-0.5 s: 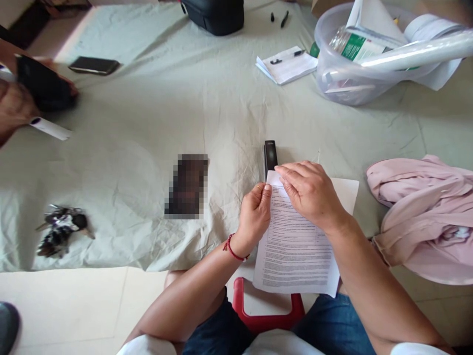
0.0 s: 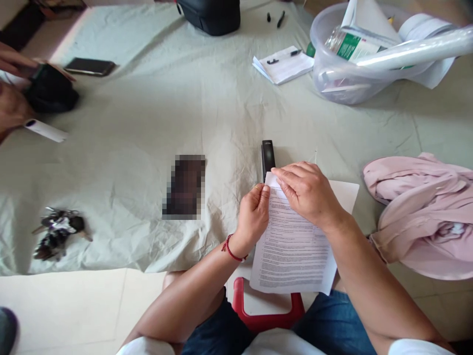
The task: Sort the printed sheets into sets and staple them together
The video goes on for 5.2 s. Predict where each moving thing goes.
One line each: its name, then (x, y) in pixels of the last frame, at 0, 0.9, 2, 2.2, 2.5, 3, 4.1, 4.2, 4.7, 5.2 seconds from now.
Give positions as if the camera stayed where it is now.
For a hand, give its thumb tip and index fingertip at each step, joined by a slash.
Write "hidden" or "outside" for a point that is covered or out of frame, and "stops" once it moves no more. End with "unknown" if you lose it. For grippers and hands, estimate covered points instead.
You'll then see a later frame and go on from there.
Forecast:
set of white printed sheets: (302, 236) (291, 235) (301, 228) (307, 232) stops
left hand: (271, 183)/(269, 200) (259, 179)/(256, 197) (265, 184)/(260, 197) (269, 191)/(264, 199) (260, 190)/(255, 197) (256, 189)/(257, 197) (263, 190)/(261, 200) stops
right hand: (281, 177)/(268, 172) (315, 176)/(313, 181) (321, 167)/(329, 170) (326, 172)/(333, 174) (323, 176)/(326, 180) (323, 178)/(326, 184) (334, 174)/(331, 175) (335, 172)/(332, 171) (290, 187)/(264, 169) (284, 189)/(261, 173)

